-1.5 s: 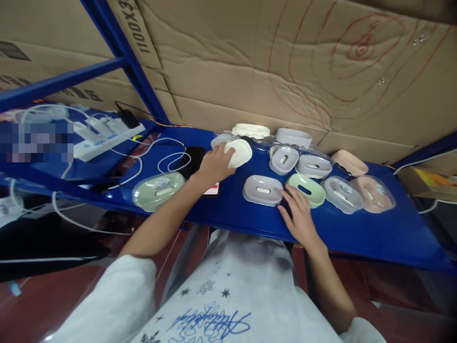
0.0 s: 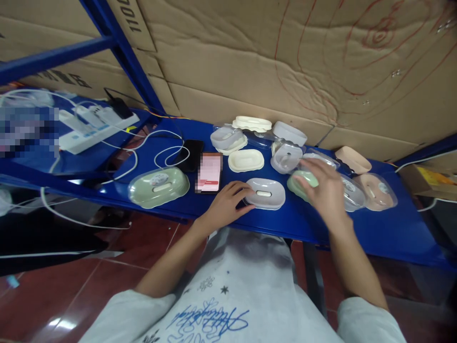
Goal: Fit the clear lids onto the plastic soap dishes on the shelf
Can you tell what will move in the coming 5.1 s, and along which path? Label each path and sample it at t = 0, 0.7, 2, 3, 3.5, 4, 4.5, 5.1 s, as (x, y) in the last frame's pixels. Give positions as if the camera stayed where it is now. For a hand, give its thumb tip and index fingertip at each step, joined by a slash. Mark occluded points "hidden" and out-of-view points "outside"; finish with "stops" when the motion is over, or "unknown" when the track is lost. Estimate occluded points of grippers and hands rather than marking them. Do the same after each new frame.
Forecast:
lavender soap dish: (266, 193) (262, 195) (369, 215) (378, 221) stops
clear lid with sticker: (303, 176) (263, 193) (369, 213) (380, 218) stops
cream soap dish base: (246, 160) (246, 160) (252, 183) (256, 194) (260, 202) hidden hidden hidden
lavender soap dish: (286, 158) (286, 158) (286, 158) (278, 168) (271, 185) (260, 195) (263, 204) (260, 206)
clear lid with sticker: hidden hidden hidden hidden (282, 167) (282, 167) (274, 170) (260, 203)
left hand: (254, 204)/(256, 194) (253, 206)/(257, 191) (250, 206)/(255, 194) (249, 204)/(255, 191) (251, 207)/(255, 181) (251, 209)/(255, 202) (253, 214)/(255, 208) (253, 215)/(260, 193)
right hand: (296, 175)/(299, 160) (267, 210)/(262, 193) (366, 226)/(385, 211) (286, 188)/(270, 178) (286, 196)/(278, 184) (264, 216)/(255, 203) (273, 172)/(278, 156) (269, 218)/(264, 199)

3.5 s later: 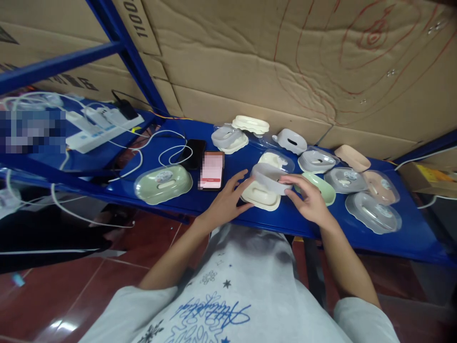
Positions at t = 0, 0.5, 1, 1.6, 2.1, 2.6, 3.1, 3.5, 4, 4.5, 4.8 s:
lavender soap dish: (271, 178) (261, 189) (264, 197) (261, 198) (269, 202) (353, 231) (343, 209) stops
clear lid with sticker: (284, 160) (284, 160) (275, 166) (261, 195) (269, 200) (355, 228) (344, 206) stops
cream soap dish base: (269, 160) (269, 160) (269, 160) (269, 160) (269, 160) (266, 178) (261, 189) (256, 195) hidden hidden hidden
green soap dish: (321, 189) (321, 189) (321, 189) (321, 189) (321, 189) (321, 189) (307, 179) (271, 179) (258, 191) (251, 182) (258, 185)
left hand: (253, 203)/(256, 177) (253, 205)/(256, 198) (255, 209)/(256, 204) (254, 210)/(261, 188) (255, 208)/(262, 184) (257, 198)/(258, 188) (248, 201)/(252, 196) (249, 205)/(257, 185) (251, 205)/(258, 195) stops
right hand: (286, 190)/(278, 179) (265, 211)/(256, 199) (274, 169)/(279, 154) (270, 213)/(265, 194) (275, 219)/(273, 200) (352, 246)/(367, 231) (314, 197)/(322, 180) (276, 195)/(270, 184) (270, 181)/(262, 172) (264, 205)/(254, 191) (269, 165)/(263, 154)

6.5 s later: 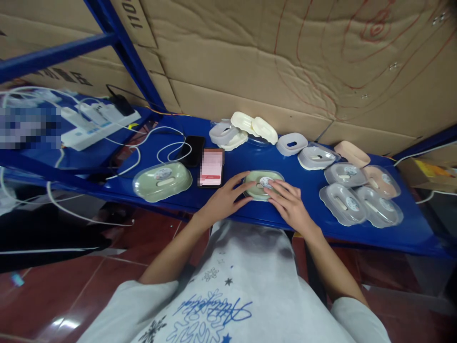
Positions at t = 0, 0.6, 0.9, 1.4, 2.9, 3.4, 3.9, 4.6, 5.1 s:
green soap dish: (263, 186) (263, 186) (262, 187) (263, 188) (376, 178) stops
clear lid with sticker: (264, 183) (263, 182) (263, 185) (263, 185) (379, 175) stops
cream soap dish base: hidden hidden hidden hidden (302, 161) (288, 172) (280, 175) (264, 194) (264, 201)
lavender soap dish: (316, 158) (316, 158) (316, 158) (316, 158) (312, 157) (311, 158) (300, 163) (295, 162) (266, 183)
left hand: (251, 198)/(258, 183) (253, 199)/(256, 174) (252, 199)/(257, 178) (252, 198)/(258, 179) unknown
right hand: (272, 200)/(263, 189) (271, 198)/(270, 179) (271, 202)/(271, 180) (272, 204)/(273, 183) (304, 167)/(304, 157) (296, 158)/(294, 151) (294, 178)/(284, 171) (302, 179)/(303, 162) (277, 199)/(271, 192)

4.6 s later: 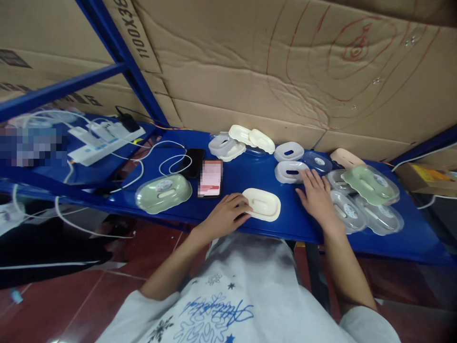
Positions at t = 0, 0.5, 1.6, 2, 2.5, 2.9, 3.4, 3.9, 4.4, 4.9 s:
lavender soap dish: (291, 171) (262, 193) (257, 201) (259, 205) (257, 204) (261, 203) (298, 172) (310, 167) stops
clear lid with sticker: (317, 162) (317, 162) (295, 183) (279, 199) (257, 202) (262, 200) (300, 169) (312, 164) stops
lavender soap dish: (288, 152) (288, 152) (288, 152) (288, 152) (288, 152) (288, 152) (288, 152) (288, 152) (266, 176) (251, 197)
cream soap dish base: (262, 141) (262, 141) (262, 141) (262, 141) (262, 141) (262, 141) (262, 141) (262, 141) (262, 141) (267, 150)
left hand: (250, 215)/(251, 212) (246, 211)/(256, 198) (246, 211)/(252, 208) (248, 215)/(252, 192) (249, 216)/(253, 196) (250, 216)/(256, 196) (230, 193)/(222, 176) (236, 196)/(233, 180) (252, 213)/(258, 195) (251, 212)/(253, 206)
right hand: (299, 187)/(299, 171) (274, 209)/(268, 202) (286, 190)/(291, 175) (284, 209)/(280, 194) (265, 222)/(255, 204) (269, 217)/(259, 201) (303, 184)/(304, 167) (298, 176)/(291, 164) (268, 175)/(260, 172) (272, 161)/(270, 156)

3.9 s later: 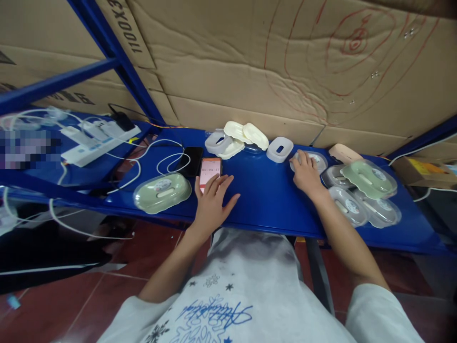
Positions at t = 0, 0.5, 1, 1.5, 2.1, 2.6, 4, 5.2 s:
lavender soap dish: (280, 150) (268, 173) (257, 193) (253, 181) (265, 183) (261, 189) (263, 191) (281, 166)
cream soap dish base: (256, 136) (256, 136) (266, 147) (276, 185) hidden hidden hidden hidden
clear lid with sticker: hidden hidden hidden (251, 147) (251, 147) (249, 147) (263, 187) (281, 163)
lavender soap dish: (218, 142) (218, 142) (218, 142) (218, 142) (218, 142) (218, 142) (218, 142) (245, 175)
cream soap dish base: (235, 131) (235, 131) (235, 131) (235, 131) (235, 131) (235, 131) (235, 131) (246, 198)
left hand: (237, 194)/(233, 178) (253, 210)/(258, 192) (252, 209)/(254, 203) (248, 194)/(250, 189) (255, 194)/(262, 188) (259, 199)/(253, 197) (256, 202)/(262, 186) (238, 187)/(245, 179)
right hand: (297, 172)/(290, 161) (268, 172)/(260, 169) (271, 158)/(269, 153) (291, 188)/(281, 178) (277, 197)/(272, 186) (254, 154)/(250, 145) (270, 205)/(262, 195) (253, 209)/(247, 205)

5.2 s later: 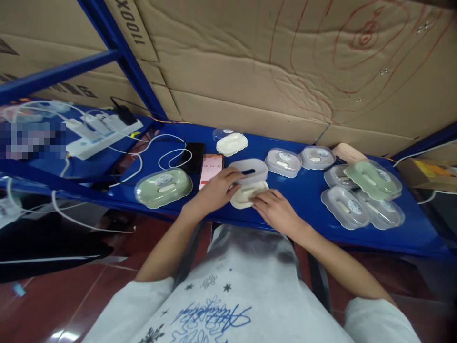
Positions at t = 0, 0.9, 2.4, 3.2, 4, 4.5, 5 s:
lavender soap dish: (248, 171) (258, 195) (265, 191) (268, 191) (278, 179) (276, 167) (276, 167)
clear lid with sticker: (223, 134) (223, 134) (266, 187) (269, 188) (278, 175) (277, 163) (277, 163)
green soap dish with clear lid: (164, 188) (164, 188) (164, 188) (164, 188) (170, 193) (180, 190) (277, 197)
left hand: (239, 184)/(247, 177) (250, 207)/(256, 202) (256, 201)/(265, 190) (260, 201)/(270, 191) (174, 205)/(174, 191) (183, 204)/(186, 189) (276, 210)/(282, 202)
right hand: (254, 206)/(248, 203) (268, 208)/(264, 198) (274, 203)/(277, 187) (274, 207)/(276, 186) (281, 191)/(283, 174) (327, 147)/(333, 148) (338, 120)/(339, 135)

